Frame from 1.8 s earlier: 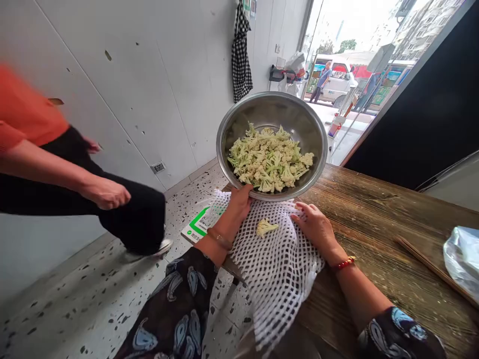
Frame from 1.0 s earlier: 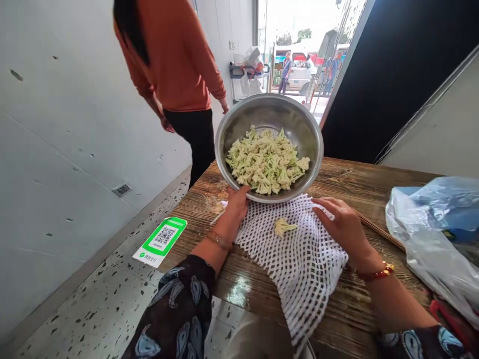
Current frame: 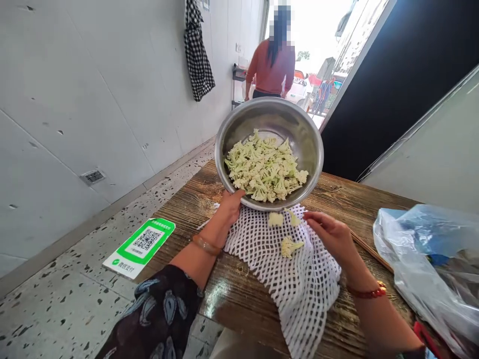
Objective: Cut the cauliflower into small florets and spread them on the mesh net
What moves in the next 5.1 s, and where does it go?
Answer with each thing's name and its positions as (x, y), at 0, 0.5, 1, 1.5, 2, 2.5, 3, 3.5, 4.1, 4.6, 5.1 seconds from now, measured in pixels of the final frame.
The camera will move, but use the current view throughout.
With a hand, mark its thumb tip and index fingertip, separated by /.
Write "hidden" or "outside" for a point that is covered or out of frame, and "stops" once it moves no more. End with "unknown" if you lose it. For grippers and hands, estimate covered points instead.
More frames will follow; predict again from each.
stainless steel bowl: (269, 154) (273, 155) (275, 155) (274, 156) (276, 157) (271, 157) (274, 154) (275, 157) (279, 156) (279, 155) (276, 153)
green-stemmed cauliflower floret: hidden hidden hidden hidden hidden (268, 176) (315, 238) (306, 231) stops
right hand: (307, 221)/(302, 216) (290, 218)/(285, 212) (267, 192)/(270, 186) (270, 200)/(269, 196) (255, 184)/(251, 162) (267, 178)/(264, 171) (316, 231)/(312, 226) (268, 172)/(271, 151) (274, 169)/(268, 168) (271, 191)/(261, 181) (258, 221)/(253, 214)

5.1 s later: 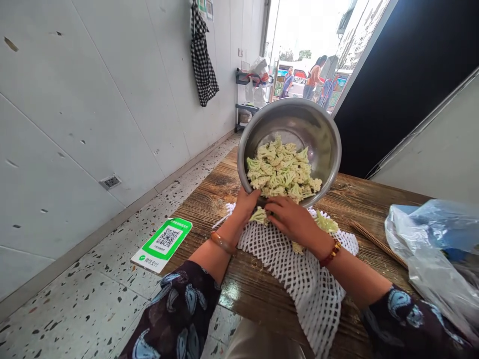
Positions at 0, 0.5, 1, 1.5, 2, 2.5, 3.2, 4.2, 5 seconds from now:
stainless steel bowl: (285, 152) (281, 150) (265, 131) (266, 137) (285, 153) (284, 151) (287, 152) (283, 151) (285, 155)
right hand: (270, 218)/(264, 211) (284, 243)/(272, 238) (286, 183)/(286, 165) (282, 190)/(280, 177) (281, 197)/(282, 181) (315, 227)/(308, 211) (297, 186)/(300, 172) (322, 232)/(311, 217) (290, 164)/(294, 150)

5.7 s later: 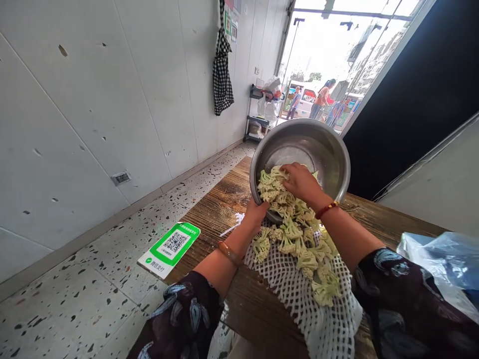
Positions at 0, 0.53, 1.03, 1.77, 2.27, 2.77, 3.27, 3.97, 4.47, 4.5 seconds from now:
stainless steel bowl: (300, 173) (302, 171) (303, 172) (302, 169) (301, 171) (296, 170) (288, 163) stops
left hand: (273, 204)/(268, 196) (274, 205)/(270, 195) (275, 207)/(269, 192) (276, 204)/(268, 197) (275, 204)/(270, 194) (272, 202)/(266, 194) (264, 198)/(259, 192) stops
right hand: (284, 182)/(280, 171) (275, 203)/(262, 183) (276, 203)/(265, 187) (330, 254)/(319, 239) (274, 199)/(264, 187) (294, 225)/(286, 220) (271, 186)/(267, 162) (299, 195)/(299, 180) (313, 225)/(303, 214) (310, 221)/(300, 211)

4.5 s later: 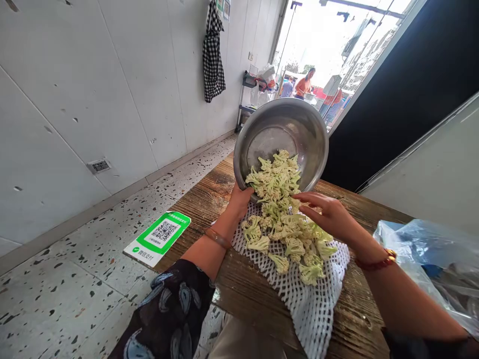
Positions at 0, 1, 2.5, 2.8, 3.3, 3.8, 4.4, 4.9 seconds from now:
stainless steel bowl: (281, 152) (283, 154) (266, 156) (261, 158) (256, 155) (257, 154) (253, 157) (253, 157)
large cauliflower floret: hidden hidden (274, 181) (318, 215) (327, 231) (324, 231) (320, 238) (291, 198)
left hand: (257, 188)/(251, 180) (256, 189)/(252, 182) (254, 186)/(250, 182) (250, 181)/(246, 183) (251, 171)/(246, 176) (239, 169)/(233, 167) (321, 242)/(319, 237) (293, 203)/(287, 193)
right hand: (299, 209)/(290, 200) (273, 166)/(286, 148) (281, 188)/(276, 176) (321, 223)/(322, 206) (334, 238)/(331, 221) (329, 239)/(331, 218) (325, 243)/(327, 222) (406, 332)/(403, 311)

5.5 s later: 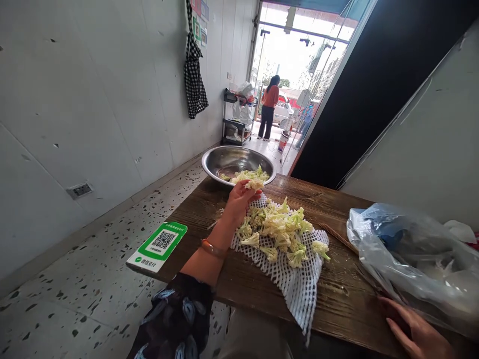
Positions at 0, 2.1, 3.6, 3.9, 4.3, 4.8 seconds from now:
red-handled scissors: (385, 302) hidden hidden (315, 224) (264, 198) (253, 194)
large cauliflower floret: (254, 183) (233, 180) stops
left hand: (257, 189)/(250, 184) (231, 179)/(231, 177) (236, 179)/(233, 174) (237, 180)/(234, 174) (236, 178)/(231, 176) (236, 178)/(229, 176)

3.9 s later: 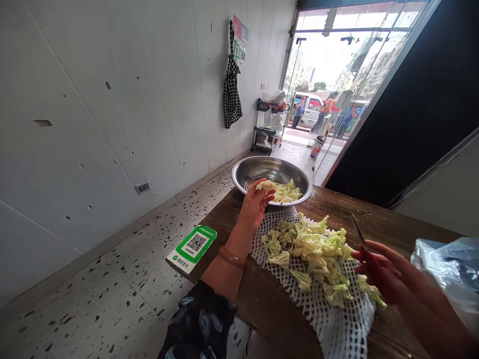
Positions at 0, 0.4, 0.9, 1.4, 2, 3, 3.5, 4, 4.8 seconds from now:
red-handled scissors: (368, 255) (299, 213) (286, 207) (284, 205) (293, 197) (312, 198) (404, 249) (376, 250) (297, 210)
large cauliflower floret: (266, 186) (265, 186) (263, 185) (265, 186) (262, 186) (268, 193) (291, 210) (301, 215) (272, 190)
left hand: (269, 188)/(265, 182) (267, 186)/(262, 183) (267, 186)/(260, 183) (270, 187)/(262, 183) (267, 187)/(260, 184) (269, 196)/(271, 187) (294, 215)/(295, 206) (304, 217)/(305, 211) (273, 191)/(265, 188)
right hand: (377, 264)/(363, 244) (297, 224)/(296, 209) (283, 211)/(281, 202) (281, 207)/(279, 200) (290, 199)/(290, 195) (311, 204)/(311, 198) (390, 244)/(399, 236) (368, 251)/(372, 235) (298, 219)/(294, 206)

